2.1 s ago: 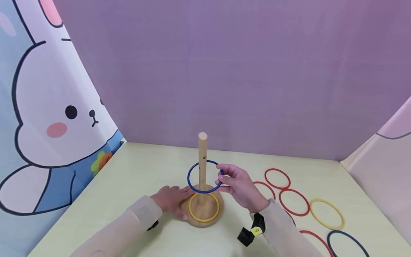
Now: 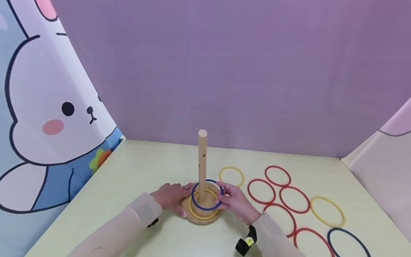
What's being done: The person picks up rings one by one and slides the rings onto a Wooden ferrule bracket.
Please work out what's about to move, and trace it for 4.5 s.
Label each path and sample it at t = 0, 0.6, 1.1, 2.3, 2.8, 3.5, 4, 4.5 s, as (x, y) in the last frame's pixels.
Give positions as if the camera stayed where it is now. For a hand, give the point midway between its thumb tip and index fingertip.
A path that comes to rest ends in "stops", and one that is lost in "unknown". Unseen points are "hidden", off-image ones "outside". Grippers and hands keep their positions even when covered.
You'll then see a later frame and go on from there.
blue plastic ring: (207, 195) (205, 202) stops
right hand: (216, 190) (212, 193) (210, 193) (214, 198) (241, 205) (271, 219) (295, 229) (307, 231)

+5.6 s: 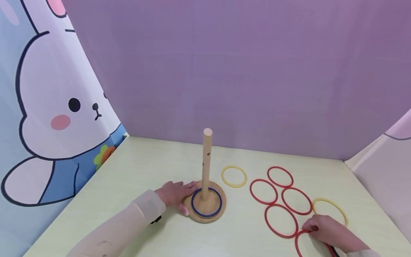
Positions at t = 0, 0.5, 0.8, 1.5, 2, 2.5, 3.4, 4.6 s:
red plastic ring: (315, 248) (315, 248) (305, 248) (289, 244) (274, 235) (260, 221) (256, 204) (249, 145)
right hand: (306, 233) (308, 235) (307, 237) (291, 233) (277, 223) (266, 212) (265, 193) (262, 138)

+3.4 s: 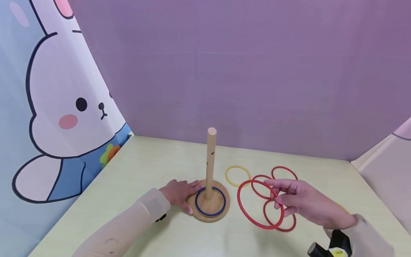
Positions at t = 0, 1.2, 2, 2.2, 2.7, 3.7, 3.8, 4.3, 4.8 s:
red plastic ring: (261, 204) (253, 145) (230, 134) (223, 134) (216, 140) (213, 160) (211, 164) (208, 171) (210, 179)
right hand: (270, 193) (267, 138) (244, 127) (238, 128) (230, 134) (226, 154) (225, 157) (221, 165) (222, 173)

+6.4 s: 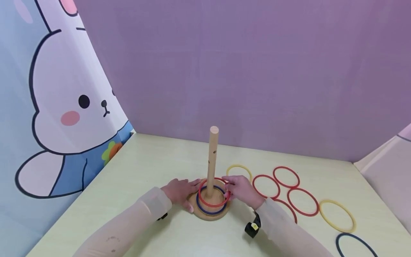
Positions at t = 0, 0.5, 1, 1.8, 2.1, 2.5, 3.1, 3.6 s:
red plastic ring: (214, 192) (213, 194) (212, 196) (213, 198) stops
right hand: (223, 182) (220, 185) (218, 186) (219, 188) (220, 188) (219, 189) (218, 193) (220, 192)

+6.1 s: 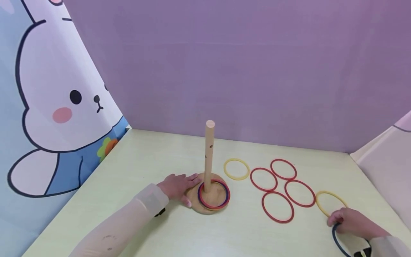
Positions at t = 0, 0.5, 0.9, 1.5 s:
blue plastic ring: (353, 242) (350, 242) (329, 245) (307, 243)
right hand: (333, 230) (332, 229) (318, 231) (301, 228)

